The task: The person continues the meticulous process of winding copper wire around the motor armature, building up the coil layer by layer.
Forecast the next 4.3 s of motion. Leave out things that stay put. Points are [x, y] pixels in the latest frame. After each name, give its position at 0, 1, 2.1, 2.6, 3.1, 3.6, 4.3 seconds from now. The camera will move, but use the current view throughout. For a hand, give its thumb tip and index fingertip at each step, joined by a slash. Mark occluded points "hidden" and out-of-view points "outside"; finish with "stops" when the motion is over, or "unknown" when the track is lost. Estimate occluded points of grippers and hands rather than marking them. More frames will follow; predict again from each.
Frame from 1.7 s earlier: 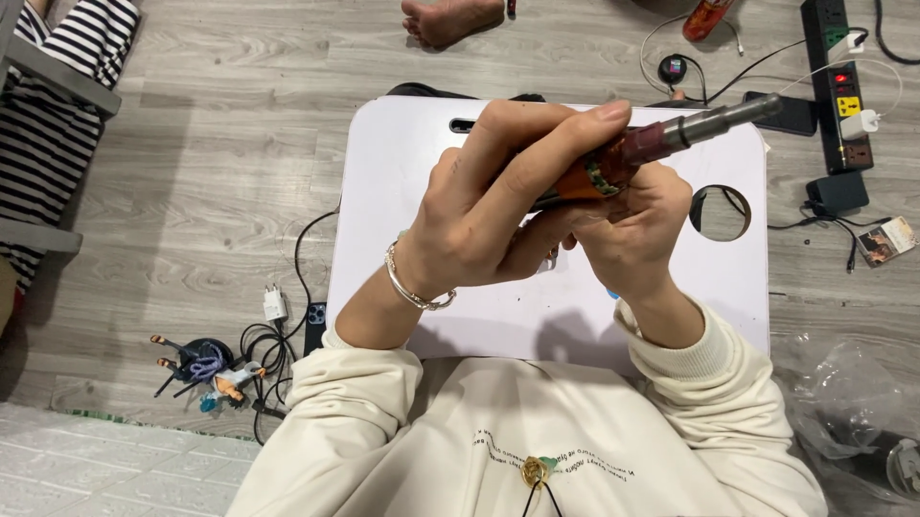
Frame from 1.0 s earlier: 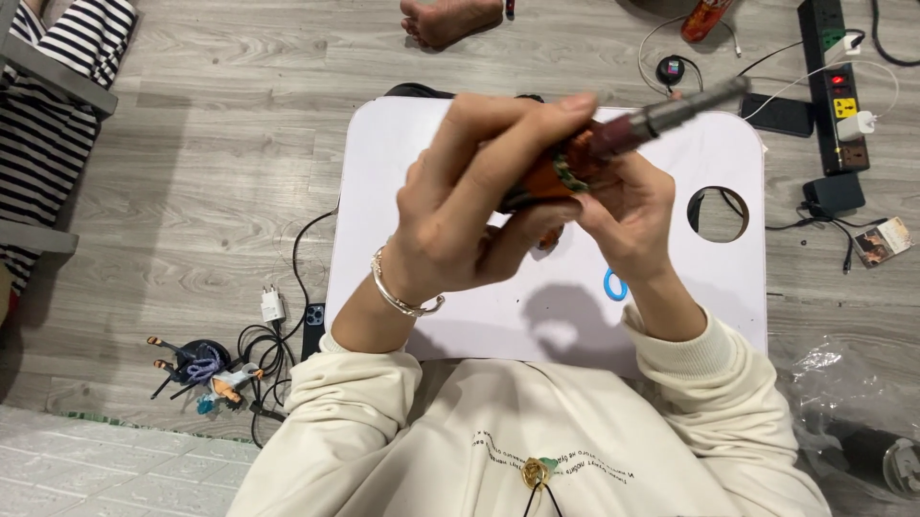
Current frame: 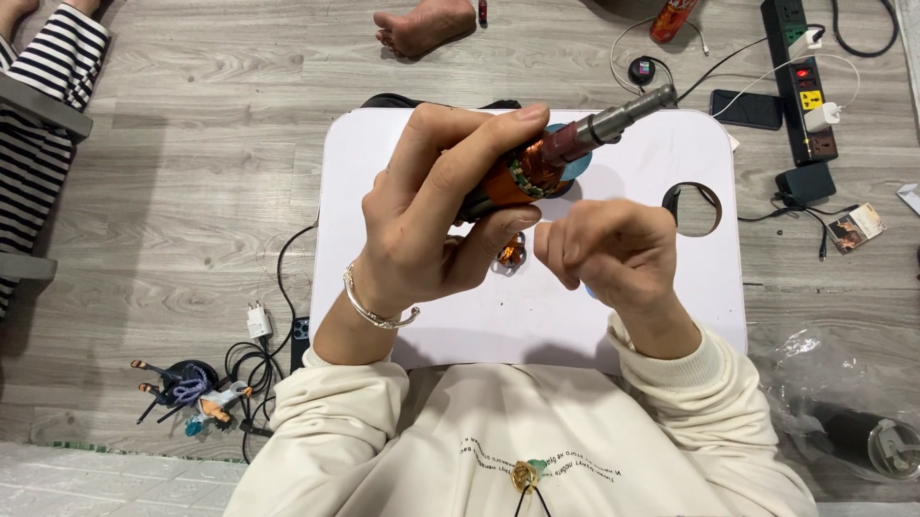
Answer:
motor armature with copper windings and steel shaft: [535, 165] [522, 177] [581, 226] [578, 235] [583, 246] [592, 262] [551, 187]
left hand: [522, 213]/[521, 121] [512, 218]/[509, 127] [581, 269]/[599, 270] [577, 270]/[605, 281] [561, 260]/[609, 291] [599, 298]/[623, 307] [566, 236]/[586, 230]
right hand: [582, 268]/[573, 260] [619, 287]/[574, 309] [610, 273]/[594, 272] [613, 288]/[604, 259] [612, 290]/[619, 254] [632, 302]/[636, 287] [556, 267]/[542, 221]

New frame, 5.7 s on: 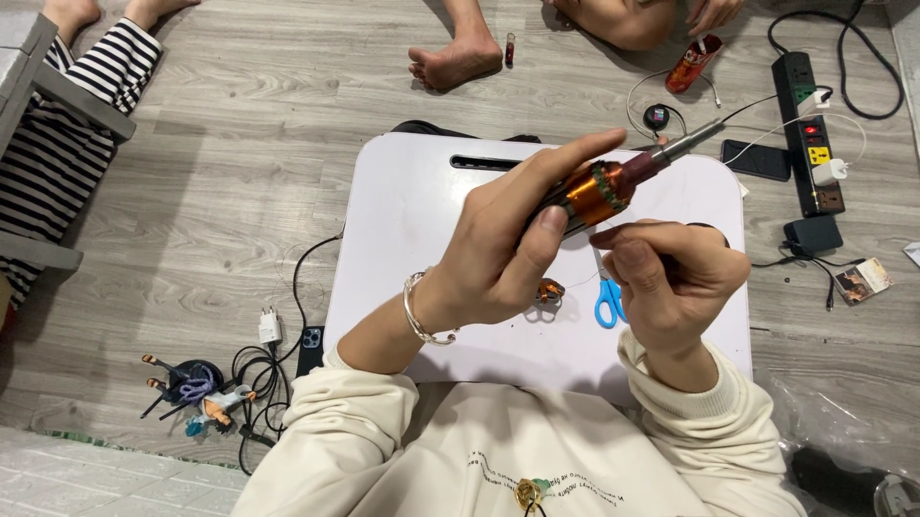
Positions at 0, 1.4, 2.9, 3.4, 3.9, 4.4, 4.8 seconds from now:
motor armature with copper windings and steel shaft: [601, 190] [576, 179] [574, 176] [583, 171] [581, 177] [571, 177] [571, 180]
thin copper wire strand: [594, 247] [598, 209] [596, 208] [597, 210] [597, 213] [594, 222] [593, 224]
left hand: [559, 209]/[606, 134] [556, 208]/[598, 129] [566, 202]/[593, 136] [553, 175]/[595, 126] [563, 208]/[606, 125] [546, 206]/[595, 127] [545, 208]/[593, 129]
right hand: [629, 240]/[613, 247] [642, 200]/[619, 199] [633, 202]/[616, 205] [627, 199]/[611, 205] [630, 203]/[612, 208] [632, 219]/[610, 221] [627, 219]/[607, 222]

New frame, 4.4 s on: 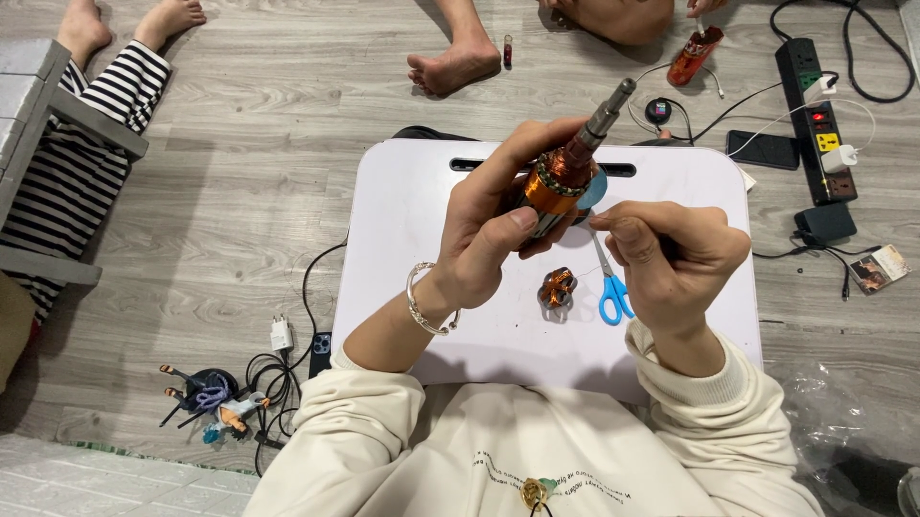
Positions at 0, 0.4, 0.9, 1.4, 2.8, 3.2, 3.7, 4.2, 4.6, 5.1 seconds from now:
motor armature with copper windings and steel shaft: [559, 178] [559, 181] [567, 205] [599, 179] [599, 181] [590, 175] [583, 180] [602, 174] [594, 172] [608, 172]
thin copper wire strand: [589, 221] [588, 223] [589, 228] [601, 216] [604, 259] [594, 234] [590, 234] [597, 258] [590, 239] hidden
left hand: [534, 208]/[581, 127] [533, 210]/[579, 130] [545, 239]/[590, 168] [558, 189]/[611, 135] [580, 209]/[619, 141] [576, 208]/[609, 133] [569, 206]/[606, 146] [573, 195]/[610, 120] [576, 188]/[608, 140] [577, 186]/[612, 127]
right hand: [626, 217]/[605, 220] [621, 217]/[603, 221] [610, 220]/[591, 219] [613, 201]/[606, 200] [612, 202]/[604, 197] [613, 198]/[610, 200] [605, 208]/[601, 209] [607, 205]/[601, 202] [606, 205]/[602, 215] [607, 204]/[604, 220]

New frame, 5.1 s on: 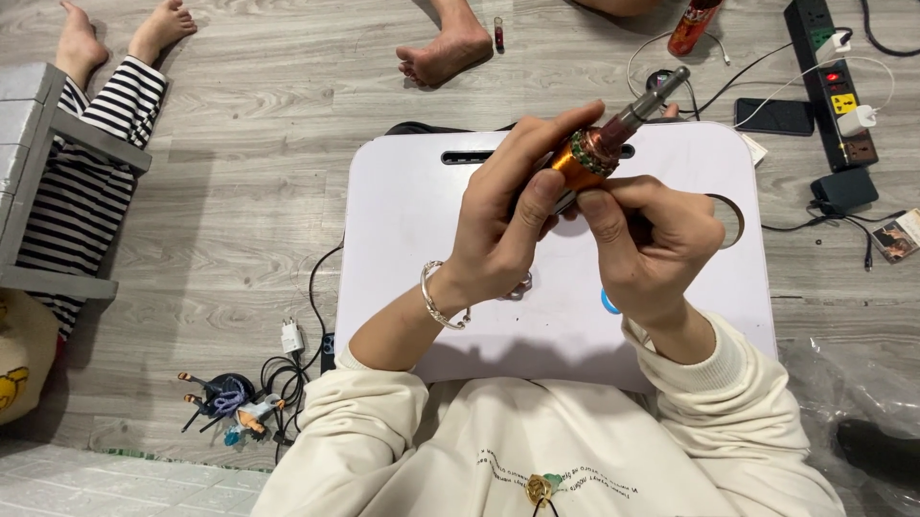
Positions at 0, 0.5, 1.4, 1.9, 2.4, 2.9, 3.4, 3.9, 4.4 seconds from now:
motor armature with copper windings and steel shaft: [585, 158] [581, 164] [589, 162] [589, 173] [593, 168] [587, 180] [583, 197] [579, 200] [590, 177]
left hand: [551, 176]/[588, 109] [551, 186]/[600, 122] [548, 192]/[591, 123] [550, 184]/[614, 139] [552, 191]/[600, 120] [550, 209]/[606, 136] [553, 225]/[608, 158] [559, 235]/[604, 162] [564, 210]/[602, 130]
right hand: [592, 190]/[592, 207] [591, 198]/[589, 213] [598, 198]/[595, 210] [603, 208]/[598, 214] [606, 201]/[602, 213] [604, 213]/[599, 203] [611, 224]/[605, 227] [605, 228]/[603, 227] [606, 207]/[604, 205]

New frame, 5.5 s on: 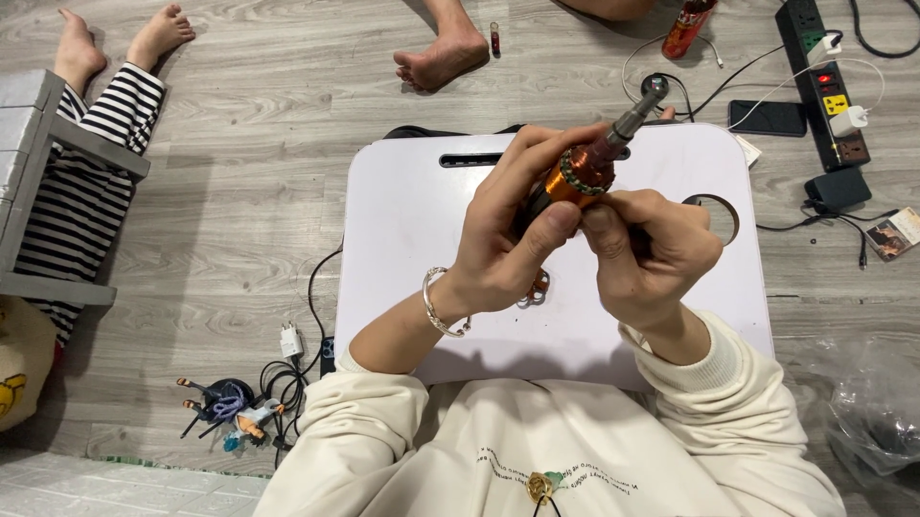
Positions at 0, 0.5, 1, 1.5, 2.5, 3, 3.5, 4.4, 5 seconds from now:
motor armature with copper windings and steel shaft: [581, 175] [583, 182] [569, 195] [574, 179] [563, 182] [564, 184] [574, 176] [555, 201] [569, 178]
thin copper wire strand: hidden [577, 241] hidden hidden [564, 247] [566, 254] [565, 255] [564, 258] [572, 254]
left hand: [564, 210]/[590, 131] [551, 198]/[597, 129] [548, 224]/[581, 151] [550, 209]/[586, 137] [551, 216]/[574, 145] [545, 213]/[578, 140] [557, 209]/[582, 126] [553, 233]/[574, 160] [551, 211]/[581, 131]
right hand: [598, 207]/[592, 208] [602, 214]/[596, 212] [592, 222]/[590, 209] [596, 210]/[594, 222] [599, 210]/[594, 220] [593, 207]/[587, 209] [596, 209]/[585, 215] [587, 223]/[581, 223] [595, 208]/[586, 211]

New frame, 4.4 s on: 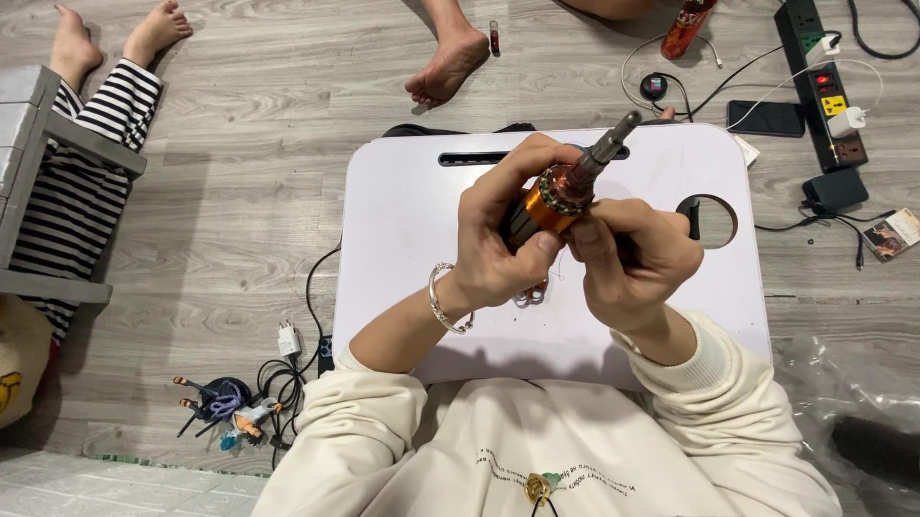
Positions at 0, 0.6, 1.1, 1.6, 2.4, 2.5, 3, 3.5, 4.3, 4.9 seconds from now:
motor armature with copper windings and steel shaft: [558, 198] [571, 175] [569, 181] [556, 196] [597, 168] [595, 164] [587, 173] [588, 175] [583, 172] [573, 185]
thin copper wire strand: [565, 256] [574, 252] [575, 253] [572, 257] [585, 255] [585, 254] [585, 255] [585, 253] hidden hidden
left hand: [555, 231]/[576, 158] [553, 208]/[584, 128] [549, 214]/[580, 135] [550, 232]/[575, 157] [565, 201]/[586, 117] [560, 195]/[586, 118] [561, 200]/[602, 134] [553, 198]/[597, 134] [570, 203]/[595, 129] [551, 213]/[588, 149]
right hand: [588, 221]/[583, 221] [597, 206]/[587, 209] [600, 213]/[593, 217] [591, 219]/[581, 221] [609, 202]/[599, 199] [608, 196]/[596, 192] [610, 206]/[598, 199] [609, 206]/[597, 201] [604, 193]/[592, 212] [596, 204]/[587, 224]

